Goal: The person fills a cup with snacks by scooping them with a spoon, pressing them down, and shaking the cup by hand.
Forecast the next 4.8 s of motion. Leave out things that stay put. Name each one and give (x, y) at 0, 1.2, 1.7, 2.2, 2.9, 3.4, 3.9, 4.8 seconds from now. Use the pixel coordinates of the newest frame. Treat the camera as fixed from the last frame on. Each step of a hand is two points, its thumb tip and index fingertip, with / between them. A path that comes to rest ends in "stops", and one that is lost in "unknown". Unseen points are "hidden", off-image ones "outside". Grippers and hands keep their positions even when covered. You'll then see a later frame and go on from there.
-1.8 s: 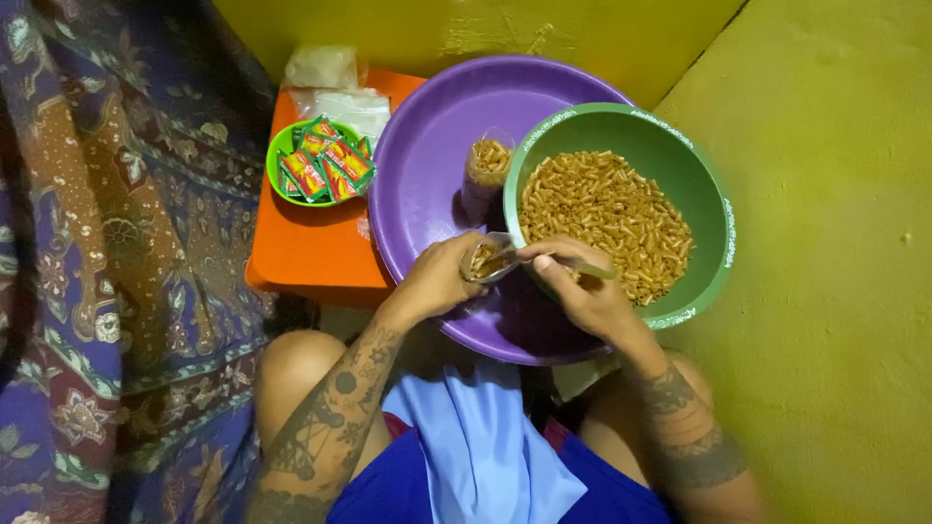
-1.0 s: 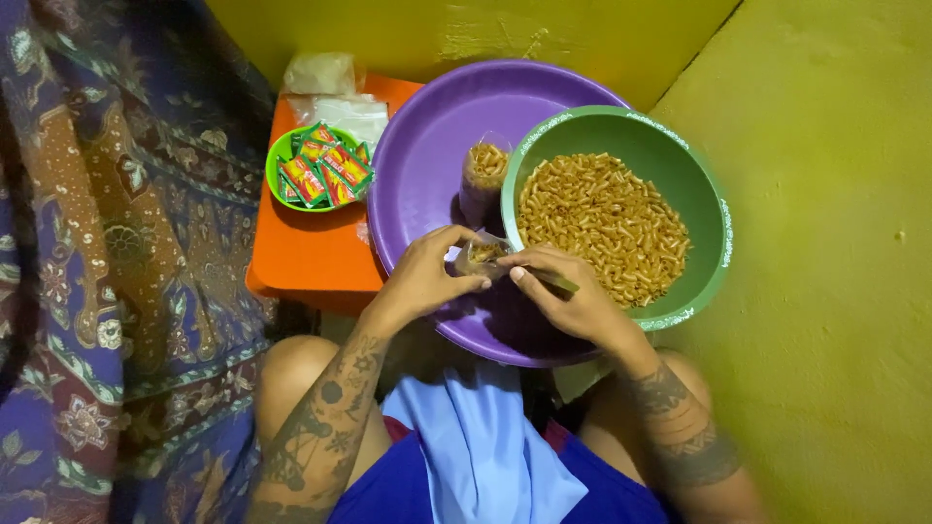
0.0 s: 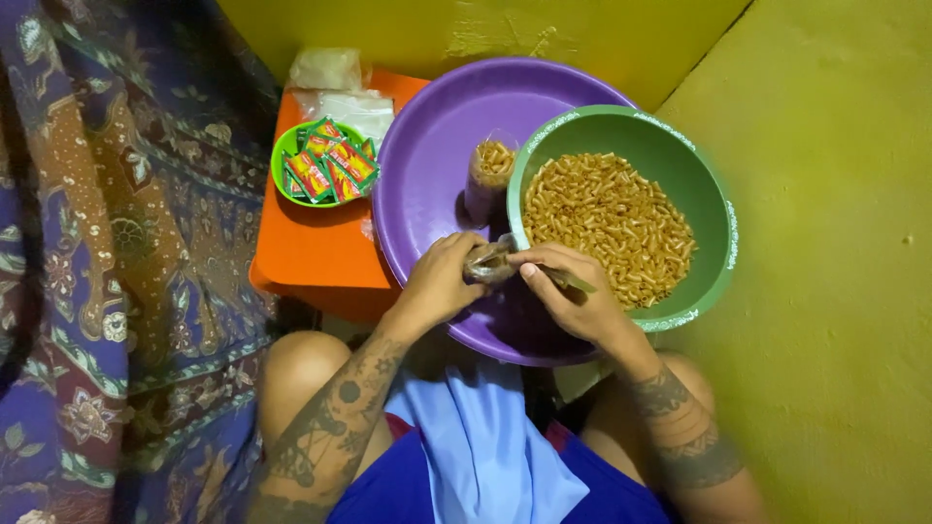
metal spoon: (533, 266) (533, 267) (542, 265) (539, 265) (565, 230) (600, 226) (611, 223) (528, 276)
left hand: (484, 292)/(485, 247) (472, 288)/(479, 235) (495, 294)/(487, 241) (486, 288)/(493, 250) (487, 292)/(490, 246) (486, 296)/(487, 244) (479, 303)/(492, 260) (495, 275)/(486, 235)
right hand: (524, 267)/(510, 261) (526, 271)/(512, 263) (528, 267)/(513, 260) (528, 267)/(513, 261) (577, 233)/(557, 227) (594, 221)/(575, 233) (620, 204)/(596, 213) (516, 279)/(506, 267)

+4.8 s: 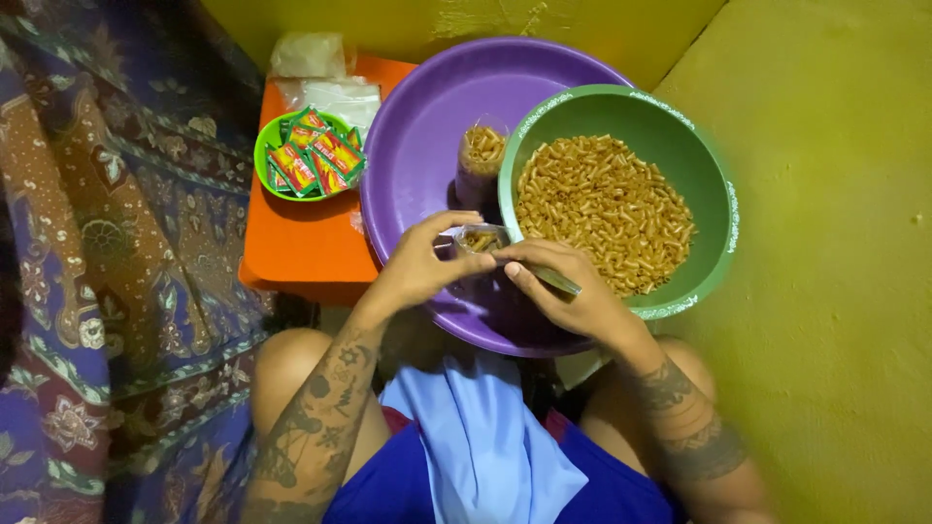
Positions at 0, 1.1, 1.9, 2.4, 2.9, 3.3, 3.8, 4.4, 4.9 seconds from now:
clear plastic snack cup: (478, 247) (480, 244) (456, 227) (436, 218) (487, 241) (494, 251) (485, 242) (472, 229) (493, 250)
metal spoon: (521, 263) (526, 256) (597, 202) (601, 211) (608, 208) (555, 233) (564, 216) (592, 211) (584, 218)
left hand: (488, 263)/(478, 222) (479, 276)/(483, 225) (470, 262)/(459, 214) (477, 239)/(455, 203) (506, 285)/(493, 233) (511, 292)/(501, 247) (506, 279)/(494, 225) (501, 266)/(478, 215) (510, 289)/(500, 237)
right hand: (509, 267)/(498, 255) (518, 260)/(503, 250) (604, 199)/(578, 186) (601, 213)/(584, 219) (613, 196)/(593, 204) (554, 230)/(535, 225) (574, 216)/(555, 208) (596, 204)/(577, 211) (591, 202)/(571, 205)

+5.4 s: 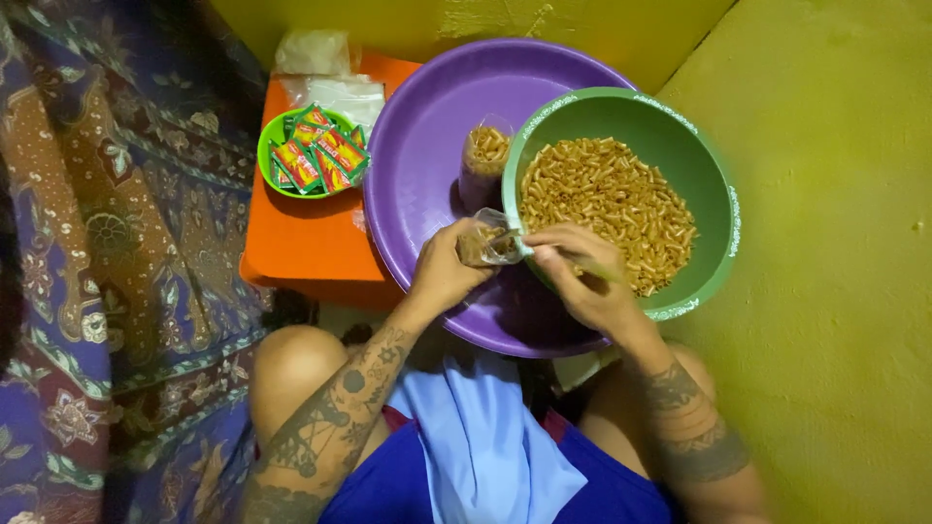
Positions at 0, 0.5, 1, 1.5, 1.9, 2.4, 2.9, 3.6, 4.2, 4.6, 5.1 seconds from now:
metal spoon: (546, 250) (541, 248) (525, 257) (524, 256) (523, 253) (521, 258) (523, 255) (528, 258) (540, 245) (542, 258) (633, 198)
left hand: (493, 276)/(487, 229) (494, 261)/(488, 220) (499, 255)/(478, 209) (484, 242)/(480, 239) (487, 266)/(485, 257) (477, 222)/(474, 205) (477, 265)/(476, 255) (486, 289)/(485, 223) (486, 283)/(482, 226) (485, 285)/(473, 211) (488, 271)/(478, 215)
right hand: (537, 250)/(526, 244) (533, 252)/(521, 240) (513, 265)/(505, 250) (513, 263)/(500, 253) (511, 259)/(500, 249) (506, 261)/(495, 247) (507, 260)/(498, 248) (516, 257)/(501, 251) (517, 251)/(506, 239) (518, 254)/(508, 253) (639, 189)/(614, 173)

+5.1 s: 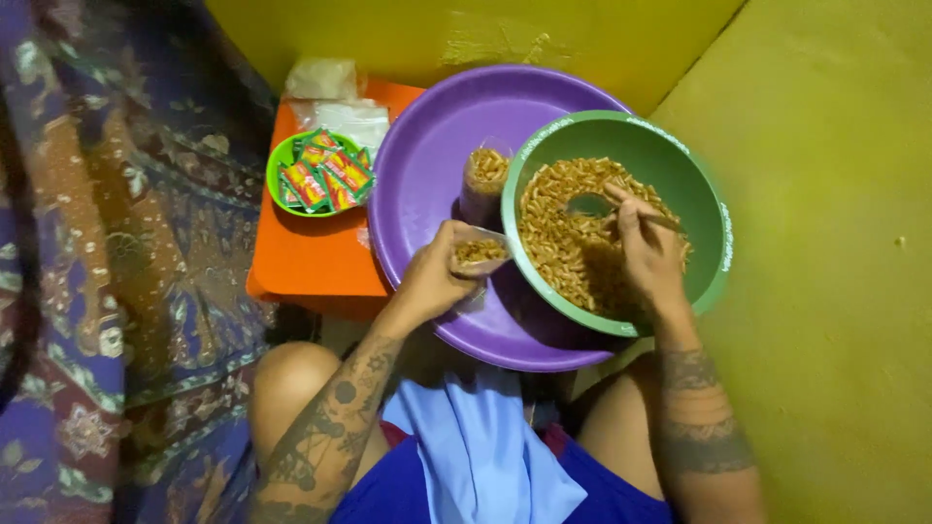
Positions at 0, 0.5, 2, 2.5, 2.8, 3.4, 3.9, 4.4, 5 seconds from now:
clear plastic snack cup: (478, 255) (456, 238) (485, 269) (480, 255) (473, 250) (481, 254) stops
metal spoon: (626, 213) (647, 212) (597, 219) (536, 256) (514, 265) (525, 262) (533, 252) stops
left hand: (487, 284)/(476, 230) (486, 268)/(466, 220) (499, 307)/(483, 265) (489, 294)/(476, 247) (489, 282)/(470, 240) (493, 291)/(478, 245) stops
right hand: (631, 204)/(607, 188) (651, 207)/(649, 203) (622, 203)/(601, 208) (546, 261)/(536, 253) (511, 275)/(504, 264) (526, 266)/(518, 264) (536, 262)/(525, 260) (543, 250)/(526, 248) (555, 240)/(533, 241)

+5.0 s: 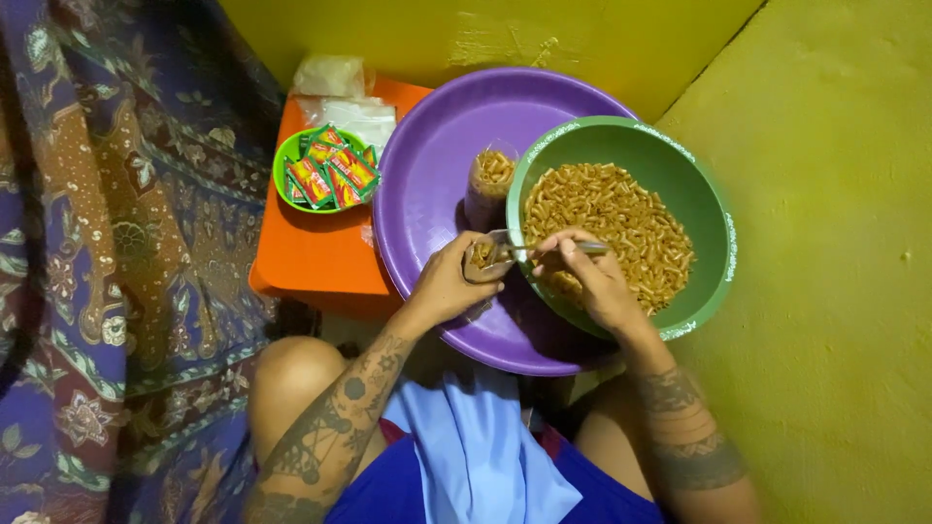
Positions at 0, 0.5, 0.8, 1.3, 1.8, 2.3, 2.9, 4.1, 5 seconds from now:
metal spoon: (545, 247) (556, 243) (558, 244) (548, 252) (543, 254) (540, 253) (539, 250) (538, 259) (571, 247)
left hand: (503, 292)/(491, 245) (484, 302)/(496, 241) (479, 300)/(496, 242) (477, 294)/(494, 240) (473, 293)/(496, 242) (468, 289)/(495, 239) (464, 282)/(484, 239) (507, 295)/(492, 223) (488, 287)/(480, 221)
right hand: (566, 243)/(543, 244) (586, 234)/(558, 238) (590, 237)/(559, 240) (569, 245)/(546, 251) (549, 257)/(536, 255) (549, 256)/(535, 254) (549, 250)/(535, 251) (535, 263)/(529, 258) (590, 240)/(573, 244)

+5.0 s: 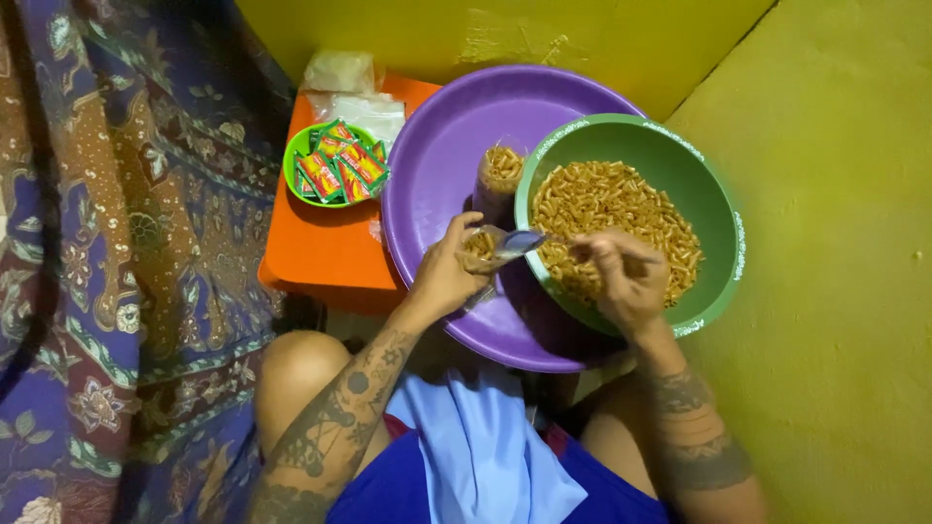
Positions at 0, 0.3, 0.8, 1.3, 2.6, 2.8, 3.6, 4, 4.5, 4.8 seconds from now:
clear plastic snack cup: (482, 250) (477, 245) (463, 231) (478, 239) (491, 258) (484, 252) (494, 251) stops
metal spoon: (574, 245) (648, 202) (622, 220) (642, 216) (569, 237) (540, 249) (535, 262) stops
left hand: (490, 284)/(482, 218) (493, 282)/(475, 221) (486, 263)/(467, 218) (496, 276)/(476, 225) (504, 298)/(489, 247) (508, 285)/(490, 230) (487, 282)/(498, 219) (469, 268)/(483, 263) (506, 288)/(494, 233) (504, 288)/(495, 237)
right hand: (593, 238)/(575, 241) (686, 195)/(656, 196) (636, 210)/(625, 247) (672, 203)/(651, 208) (588, 237)/(565, 231) (549, 256)/(535, 252) (535, 268)/(524, 266) (537, 269)/(527, 267) stops

